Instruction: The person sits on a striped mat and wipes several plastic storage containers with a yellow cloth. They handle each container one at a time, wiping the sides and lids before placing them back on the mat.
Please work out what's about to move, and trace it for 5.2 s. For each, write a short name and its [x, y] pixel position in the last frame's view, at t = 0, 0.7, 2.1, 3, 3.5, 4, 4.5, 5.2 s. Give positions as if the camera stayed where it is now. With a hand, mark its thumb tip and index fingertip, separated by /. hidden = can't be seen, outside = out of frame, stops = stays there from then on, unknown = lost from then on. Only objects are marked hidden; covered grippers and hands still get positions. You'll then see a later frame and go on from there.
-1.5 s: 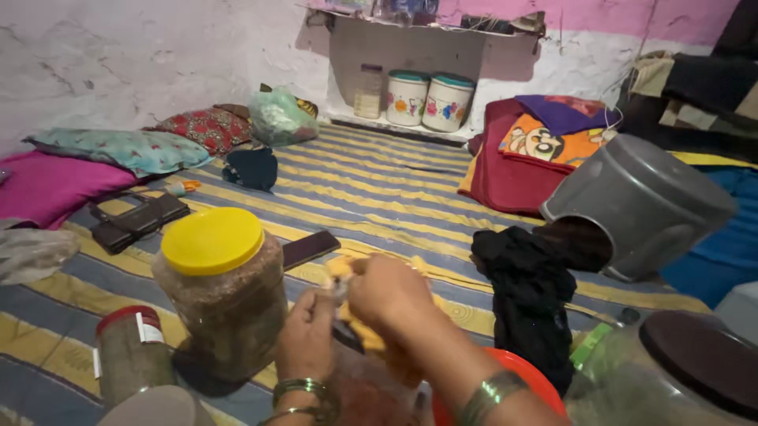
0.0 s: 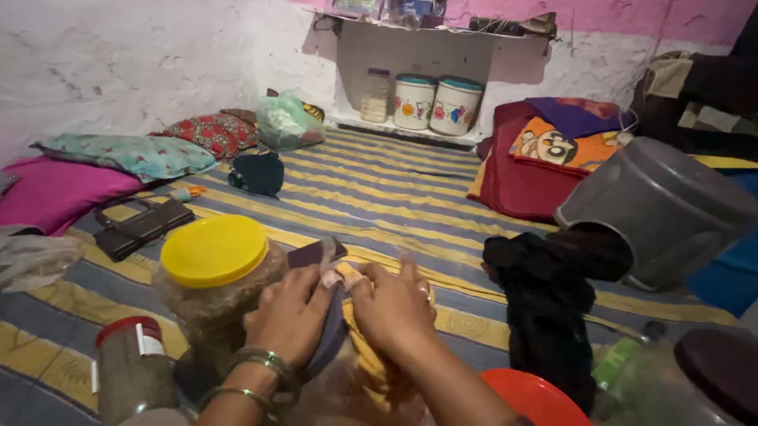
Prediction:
yellow cloth: [370, 349] [359, 367] [360, 374] [376, 379] [377, 372] [417, 393] [410, 368] [526, 356]
clear jar with purple lid: [338, 367] [329, 371] [322, 368] [325, 365] [334, 358] [347, 358] [359, 353] [421, 369]
left hand: [329, 284]/[322, 273] [317, 284]/[312, 272] [326, 292]/[321, 281] [310, 296]/[285, 279] [340, 337]/[298, 276] [346, 352]/[323, 283] [395, 343]/[356, 276] [273, 380]/[310, 214]
right hand: [363, 282]/[367, 266] [352, 304]/[355, 291] [350, 297]/[352, 303] [368, 329]/[380, 313] [395, 308]/[392, 280] [403, 322]/[402, 333] [415, 305]/[408, 292] [491, 151]/[456, 137]

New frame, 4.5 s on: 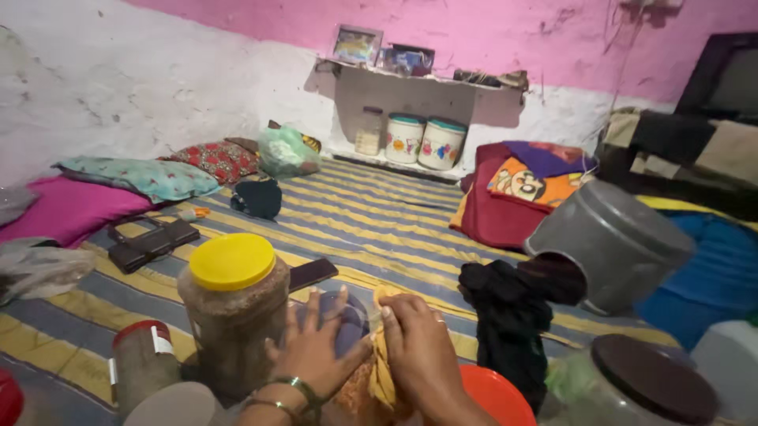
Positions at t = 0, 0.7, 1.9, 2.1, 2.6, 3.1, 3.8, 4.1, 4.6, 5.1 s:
yellow cloth: [381, 361] [426, 321] [388, 379] [291, 376] [207, 374] [199, 390] [146, 423] outside [159, 409] outside
clear jar with purple lid: [346, 361] [390, 367] stops
small clear jar with beige lid: [174, 408] [174, 408] [174, 408] [174, 408] [174, 408] outside hidden hidden hidden outside
left hand: [373, 346]/[344, 292] [284, 348]/[311, 242] outside/[210, 321] outside/[194, 324] outside/[128, 407] outside outside/[170, 417] outside/[155, 416] outside/[162, 425] outside
right hand: [386, 312]/[383, 304] [402, 214]/[394, 202] [336, 264]/[331, 254] [232, 281]/[233, 272] [150, 320]/[158, 310] [48, 357]/[69, 347] outside [102, 425]/[128, 415] outside/[83, 420] outside/[156, 413]

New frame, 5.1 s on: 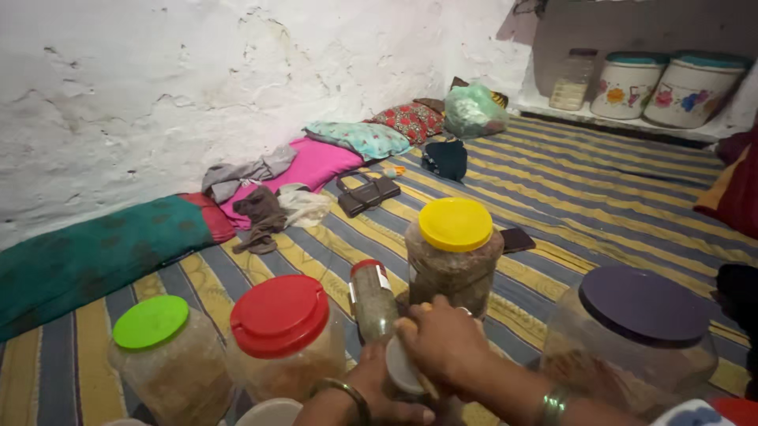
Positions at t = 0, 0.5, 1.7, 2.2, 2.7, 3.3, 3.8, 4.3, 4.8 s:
yellow cloth: [424, 373] [454, 386] [500, 324] [519, 332] [511, 327] [562, 328] [578, 327] [531, 322] [573, 318]
small clear jar with beige lid: [412, 385] [419, 383] [439, 308] [452, 298] [436, 292] [477, 296] [466, 296] [488, 281] [520, 292]
left hand: outside/[411, 338] [384, 407]/[384, 337] [409, 307]/[363, 234] [394, 295]/[391, 236] [403, 273]/[361, 235] [438, 311]/[381, 218] [416, 309]/[380, 216] [441, 279]/[345, 204] [468, 340]/[389, 212]
right hand: [402, 325]/[415, 323] [431, 322]/[436, 324] [486, 231]/[459, 243] [504, 226]/[453, 232] [524, 231]/[486, 228] [544, 208]/[482, 216] [545, 204]/[477, 217] [545, 235]/[514, 203] [529, 208]/[473, 227]

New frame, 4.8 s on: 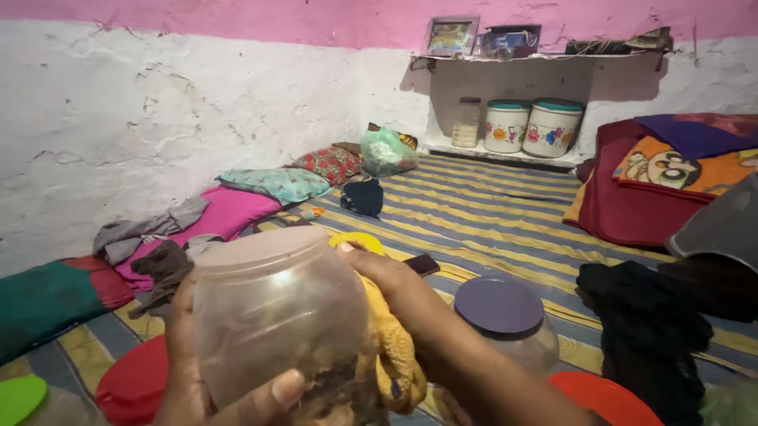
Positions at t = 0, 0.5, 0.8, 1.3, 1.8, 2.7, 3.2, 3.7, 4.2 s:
yellow cloth: [391, 343] [346, 363] [372, 376] [334, 288] [349, 361] [332, 360] [360, 366] [381, 387] [343, 413]
small clear jar with beige lid: [284, 329] [230, 323] [237, 321] [243, 299] [209, 311] [155, 305] [223, 309] [327, 357] [323, 413]
left hand: [285, 380]/[217, 263] [235, 340]/[154, 262] [220, 338]/[211, 246] [289, 323]/[159, 293] [191, 316]/[80, 261] [139, 323]/[18, 268] [238, 322]/[123, 276] [355, 389]/[283, 322] [318, 423]/[288, 383]
right hand: [344, 247]/[304, 269] [330, 271]/[296, 278] [335, 288]/[301, 299] [319, 319]/[333, 250] [335, 259]/[304, 263] [340, 280]/[311, 296] [346, 302]/[334, 318] [363, 332]/[355, 326] [329, 389]/[332, 369]

